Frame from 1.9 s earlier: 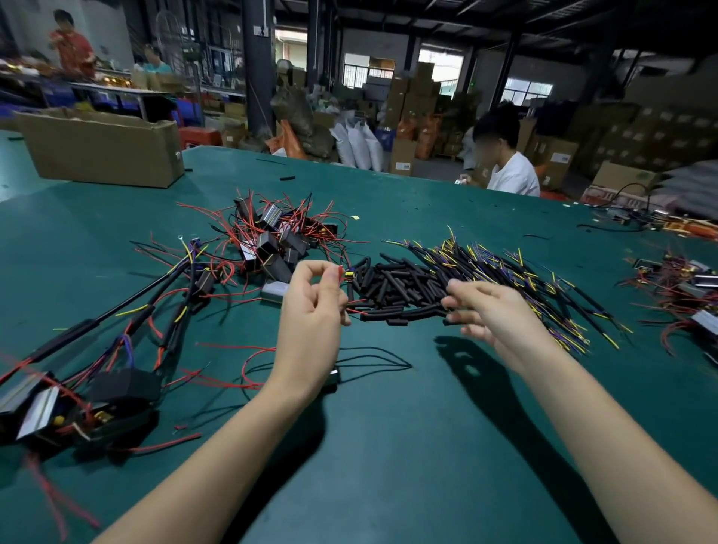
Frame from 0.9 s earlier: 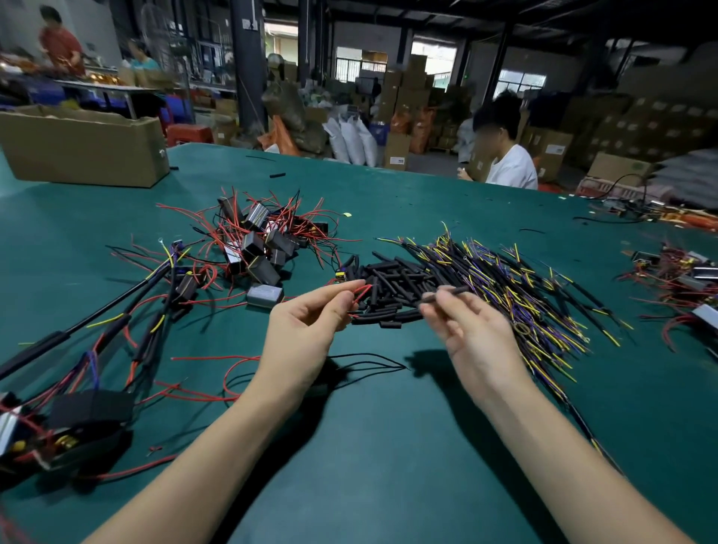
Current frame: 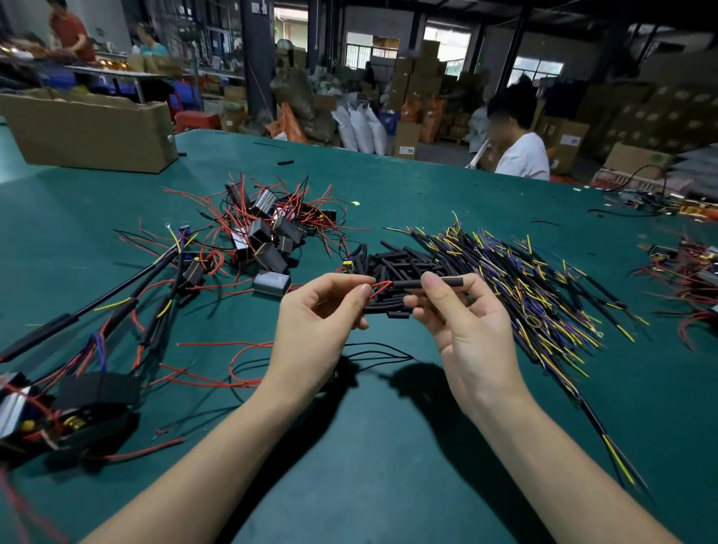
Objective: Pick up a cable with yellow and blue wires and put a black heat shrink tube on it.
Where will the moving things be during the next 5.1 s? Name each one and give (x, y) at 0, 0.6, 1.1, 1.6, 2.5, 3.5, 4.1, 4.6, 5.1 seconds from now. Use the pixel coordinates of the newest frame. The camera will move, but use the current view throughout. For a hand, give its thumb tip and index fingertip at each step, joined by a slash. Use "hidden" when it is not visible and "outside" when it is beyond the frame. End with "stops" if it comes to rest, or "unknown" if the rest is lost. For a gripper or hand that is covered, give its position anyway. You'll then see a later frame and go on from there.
black module with red and black wires: hidden hidden (314, 375) (313, 378) (320, 380) (321, 374) (325, 375) (324, 377) (328, 384)
black heat shrink tube: (426, 283) (425, 284) (390, 305) (389, 303) (370, 320) (350, 296) (355, 297) (354, 301) (365, 309)
black heat shrink tube: hidden hidden hidden hidden hidden hidden (468, 282) (448, 292) (405, 313)
left hand: (364, 287)/(375, 285) (372, 301)/(374, 294) (375, 348)/(366, 308) (369, 334)/(363, 325) (363, 334)/(352, 338) (365, 312)/(367, 323) (370, 304)/(378, 311) (372, 305)/(379, 315) (390, 333)/(382, 311)
right hand: (428, 280)/(436, 287) (419, 282)/(430, 286) (383, 304)/(391, 307) (382, 301)/(386, 308) (391, 302)/(390, 306) (412, 296)/(407, 299) (467, 275)/(466, 281) (451, 280)/(451, 290) (417, 302)/(416, 312)

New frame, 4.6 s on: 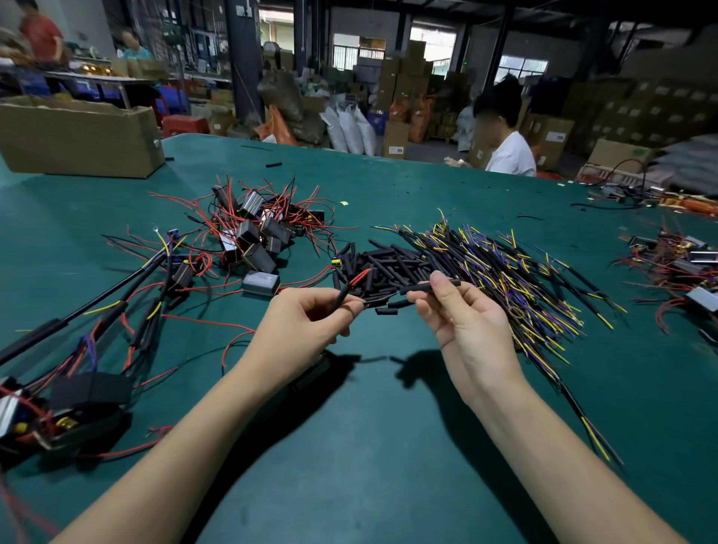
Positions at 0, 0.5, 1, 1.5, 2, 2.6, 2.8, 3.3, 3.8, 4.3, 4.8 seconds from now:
black module with red and black wires: (313, 371) (318, 378) (311, 384) (315, 382) hidden hidden hidden hidden (323, 382) (327, 381) (321, 381)
black heat shrink tube: (341, 297) (351, 305) (357, 313) (359, 313) (357, 323) (361, 320) (359, 323) (360, 329) (327, 306) (334, 306) (329, 306)
black heat shrink tube: (431, 286) (390, 307) (369, 332) (371, 329) hidden hidden hidden hidden (361, 338) (362, 341) (353, 346)
black cable with yellow and blue wires: hidden hidden hidden hidden hidden hidden (463, 275) (461, 239) (453, 281) (453, 297) (444, 305)
left hand: (358, 301)/(366, 310) (376, 327)/(368, 306) (376, 343)/(380, 313) (365, 334)/(365, 339) (379, 324)/(382, 322) (375, 323)/(381, 317) (376, 323)/(379, 319) (389, 323)/(387, 322) (365, 289)/(358, 313) (369, 290)/(374, 309) (368, 300)/(367, 310)
right hand: (434, 274)/(434, 283) (401, 296)/(401, 306) (368, 316)/(362, 332) (403, 304)/(400, 311) (404, 298)/(403, 310) (458, 274)/(463, 281) (455, 285)/(469, 280) (464, 265)/(465, 274) (415, 274)/(420, 280) (385, 297)/(385, 303) (386, 301)/(371, 324)

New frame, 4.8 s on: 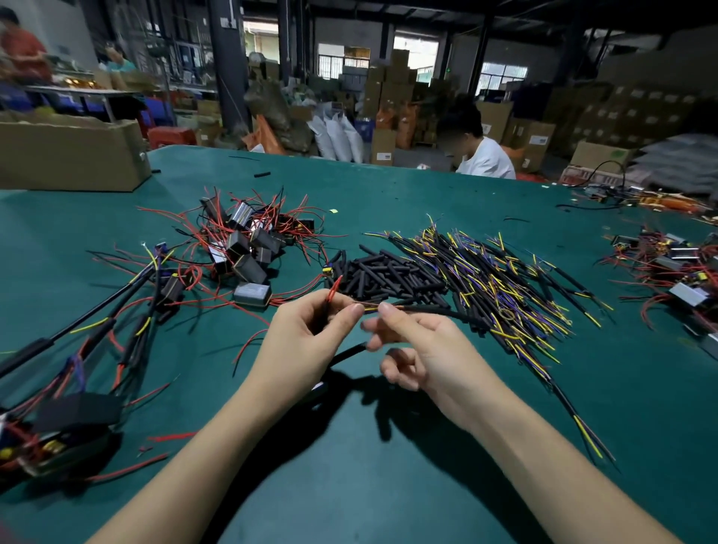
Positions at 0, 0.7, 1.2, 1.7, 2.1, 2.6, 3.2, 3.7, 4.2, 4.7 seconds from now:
black heat shrink tube: (321, 315) (325, 315) (318, 313) (327, 310) (334, 313) (326, 313) (335, 321) (328, 316) hidden hidden
black heat shrink tube: (347, 354) (354, 350) (351, 351) (350, 352) (353, 350) (353, 350) (364, 345) (347, 352) (359, 347) (358, 347)
black cable with yellow and blue wires: (435, 311) (438, 324) (436, 333) (442, 285) (442, 286) (430, 311) (433, 321) (436, 326) (439, 325) (434, 316)
left hand: (360, 307)/(360, 318) (362, 307)/(368, 311) (355, 298)/(359, 312) (355, 292)/(372, 313) (372, 318)/(376, 322) (360, 300)/(362, 318) (377, 318)/(378, 330) (363, 294)/(360, 290) (376, 303)/(377, 310) (372, 293)/(370, 311)
right hand: (377, 309)/(363, 332) (382, 308)/(379, 318) (383, 311)/(375, 317) (462, 259)/(457, 269) (456, 265)/(448, 275) (386, 293)/(389, 304) (389, 298)/(387, 306) (382, 315)/(382, 322) (384, 313)/(384, 322) (388, 308)/(373, 302)

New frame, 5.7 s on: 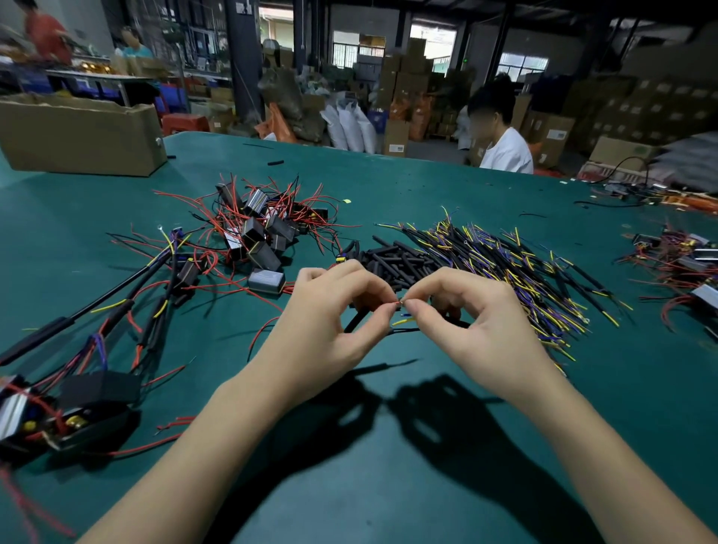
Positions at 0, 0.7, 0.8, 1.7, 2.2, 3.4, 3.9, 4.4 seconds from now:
black heat shrink tube: (356, 321) (358, 323) (358, 323) (340, 337) (355, 320) (347, 310) (353, 309) (353, 313)
black heat shrink tube: hidden hidden hidden (368, 341) hidden (373, 336) (381, 333) hidden
black cable with yellow and blue wires: (457, 321) (458, 319) (458, 319) (527, 307) (456, 319) (456, 315) (458, 333) (460, 339)
left hand: (396, 304)/(396, 306) (401, 309)/(397, 306) (402, 307)/(394, 309) (388, 305)/(374, 326) (398, 307)/(401, 306) (374, 291)/(375, 288) (398, 299)/(397, 286) (409, 299)/(405, 296)
right hand: (408, 304)/(403, 311) (407, 306)/(409, 317) (408, 309)/(410, 318) (405, 292)/(404, 310) (404, 308)/(403, 316) (410, 303)/(415, 300) (412, 294)/(418, 305) (416, 293)/(423, 304)

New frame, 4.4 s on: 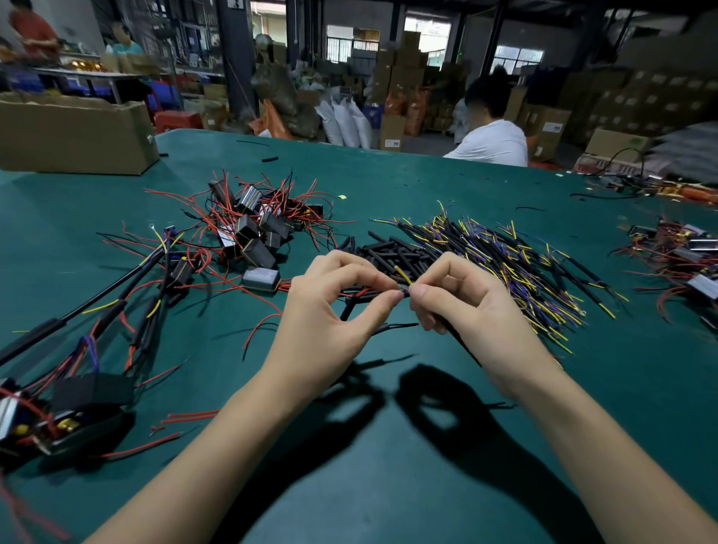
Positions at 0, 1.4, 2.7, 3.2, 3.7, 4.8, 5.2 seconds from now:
black cable with yellow and blue wires: (455, 334) (449, 339) (452, 319) (457, 318) (449, 330) (451, 309) (451, 314)
left hand: (404, 294)/(400, 292) (385, 284)/(383, 297) (397, 278)/(401, 295) (413, 337)/(399, 331) (395, 287)/(405, 288) (407, 271)/(405, 293) (416, 279)/(414, 295)
right hand: (411, 288)/(418, 299) (407, 287)/(413, 299) (411, 296)/(403, 293) (423, 303)/(417, 305) (423, 299)/(418, 304) (409, 292)/(407, 290) (420, 295)/(416, 295)

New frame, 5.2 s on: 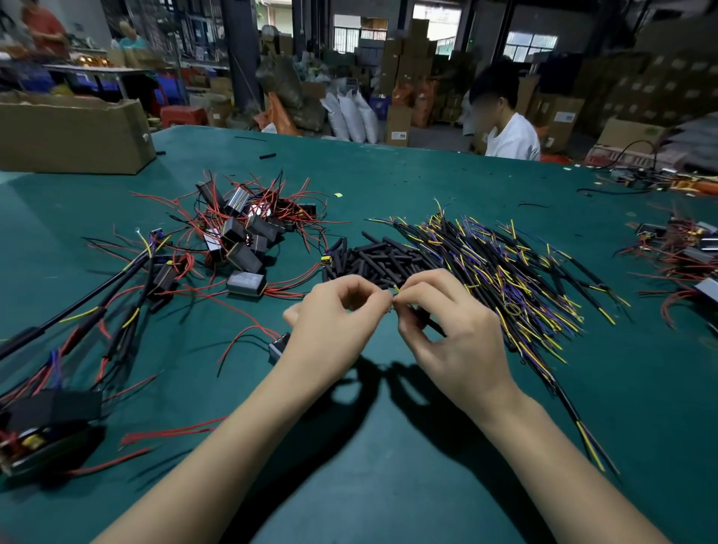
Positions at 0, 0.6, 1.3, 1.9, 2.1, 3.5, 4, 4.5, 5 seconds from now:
black module with red and black wires: (278, 349) (280, 350) (275, 347) hidden hidden hidden hidden (269, 405) (276, 405)
black heat shrink tube: hidden hidden hidden hidden hidden (344, 337) (334, 340) (324, 343) hidden
black cable with yellow and blue wires: (432, 325) (423, 327) (441, 359) (440, 364) (444, 365) (439, 333) (415, 339) (502, 361) (437, 335)
left hand: (394, 289)/(394, 305) (394, 308)/(396, 317) (388, 310)/(384, 315) (388, 313)/(390, 324) (387, 319)/(384, 329) (389, 328)/(384, 328) (384, 324)/(374, 338) (363, 349)/(348, 406) (357, 357)/(345, 345)
right hand: (401, 305)/(397, 304) (408, 311)/(408, 317) (397, 313)/(399, 321) (396, 327)/(400, 335) (398, 325)/(405, 332) (388, 326)/(393, 332) (393, 326)/(394, 331) (390, 312)/(390, 324) (391, 326)/(394, 305)

